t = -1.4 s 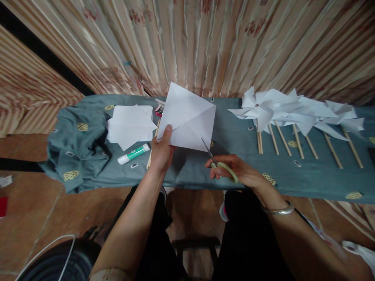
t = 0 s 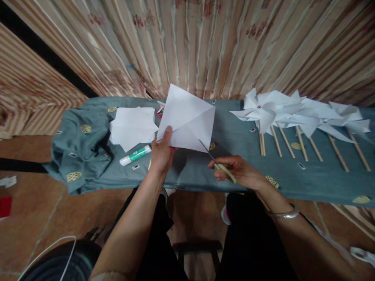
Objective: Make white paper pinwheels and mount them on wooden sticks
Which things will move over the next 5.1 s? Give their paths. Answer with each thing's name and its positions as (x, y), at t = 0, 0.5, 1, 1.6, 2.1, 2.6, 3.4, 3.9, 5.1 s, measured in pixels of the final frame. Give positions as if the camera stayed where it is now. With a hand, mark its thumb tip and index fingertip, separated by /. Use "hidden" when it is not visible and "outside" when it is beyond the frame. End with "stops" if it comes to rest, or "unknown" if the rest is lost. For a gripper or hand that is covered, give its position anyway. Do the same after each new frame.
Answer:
creased white paper square: (186, 121) (195, 125) (194, 125) (197, 125) (198, 126) (198, 126) (200, 127) (202, 129) (195, 128)
left hand: (172, 126)/(172, 126) (181, 128)/(180, 128) (179, 128)/(178, 128) (182, 129)/(180, 129) (183, 129)/(181, 128) (183, 129)/(181, 129) (186, 130)/(183, 131) (187, 131)/(185, 130) (179, 129)/(177, 127)
right hand: (210, 178)/(209, 170) (209, 175)/(209, 169) (209, 175)/(208, 168) (209, 173)/(207, 168) (209, 173)/(208, 168) (209, 172)/(207, 168) (212, 169)/(208, 169) (213, 169)/(209, 173) (221, 179)/(215, 177)

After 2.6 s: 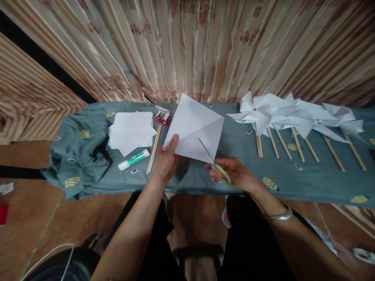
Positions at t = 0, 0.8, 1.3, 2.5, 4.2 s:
creased white paper square: (195, 130) (197, 130) (199, 133) (192, 131) (182, 129)
right hand: (206, 175)/(205, 171) (209, 173)/(206, 172) (210, 173)/(207, 176) (218, 182)/(213, 180) (210, 162)/(209, 165)

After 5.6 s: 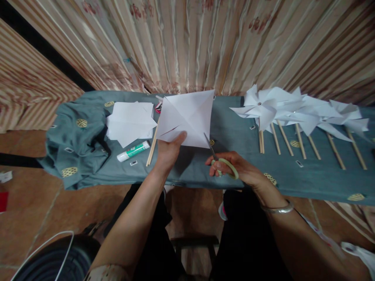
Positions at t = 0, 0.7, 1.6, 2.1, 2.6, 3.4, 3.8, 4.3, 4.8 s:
creased white paper square: (186, 119) (186, 120) (185, 119) (185, 119) (190, 122) (189, 123) (193, 125) (193, 124) (195, 129)
left hand: (186, 132)/(177, 119) (187, 132)/(176, 116) (185, 131)/(175, 117) (184, 131)/(174, 117) (189, 134)/(180, 121) (188, 133)/(178, 118) (192, 137)/(181, 121) (191, 137)/(180, 123) (194, 139)/(186, 126)
right hand: (210, 164)/(209, 169) (209, 166)/(209, 170) (207, 170)/(209, 170) stops

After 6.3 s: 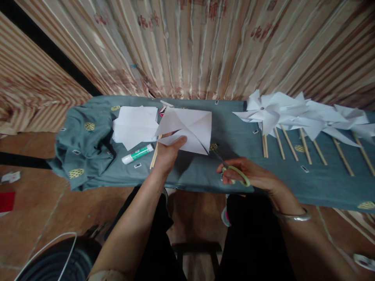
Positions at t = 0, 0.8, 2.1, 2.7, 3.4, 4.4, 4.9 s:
creased white paper square: (185, 129) (201, 141) (204, 141) (203, 142) (202, 142) (195, 135) (174, 122)
scissors with pale green handles: (227, 167) (238, 141) (241, 138) (242, 138) hidden (225, 140) (213, 161)
left hand: (187, 137)/(184, 130) (203, 146)/(201, 141) (218, 160)/(213, 164) (222, 169)/(215, 166) (208, 161)/(204, 155) (193, 136)/(192, 132) (166, 122)/(168, 119)
right hand: (221, 176)/(221, 178) (220, 146)/(225, 143) (223, 142)/(231, 136) (223, 141)/(230, 136) unknown

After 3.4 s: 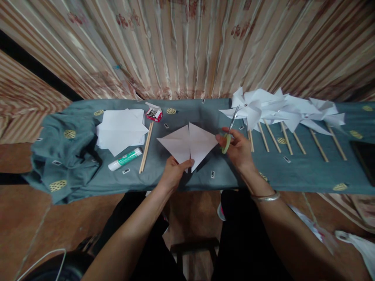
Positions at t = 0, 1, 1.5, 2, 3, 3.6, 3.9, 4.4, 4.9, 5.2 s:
creased white paper square: (189, 143) (181, 137) (159, 125) (163, 123) (166, 124) (165, 124) stops
scissors with pale green handles: hidden (210, 140) (200, 161) (194, 165) stops
left hand: (196, 161)/(192, 155) (179, 137)/(179, 133) (151, 125)/(153, 122) (154, 127)/(153, 118) (157, 128)/(155, 119) (156, 129)/(156, 120) (156, 128)/(155, 119) (155, 128)/(158, 121) (154, 129)/(158, 122) (153, 128)/(155, 120)

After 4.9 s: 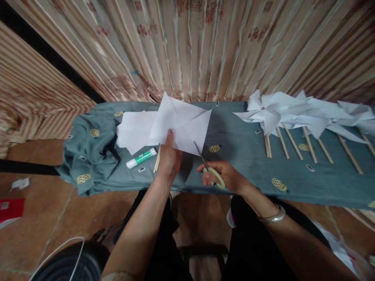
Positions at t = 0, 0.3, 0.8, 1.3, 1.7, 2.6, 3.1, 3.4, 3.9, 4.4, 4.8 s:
creased white paper square: (180, 126) (179, 126) (185, 127) (186, 128) (186, 128) (188, 129) (191, 131) stops
left hand: (171, 130)/(175, 123) (170, 129)/(172, 121) (174, 131)/(172, 123) (176, 131)/(175, 125) (176, 131)/(177, 126) (178, 132)/(178, 126) (181, 133)/(180, 127) stops

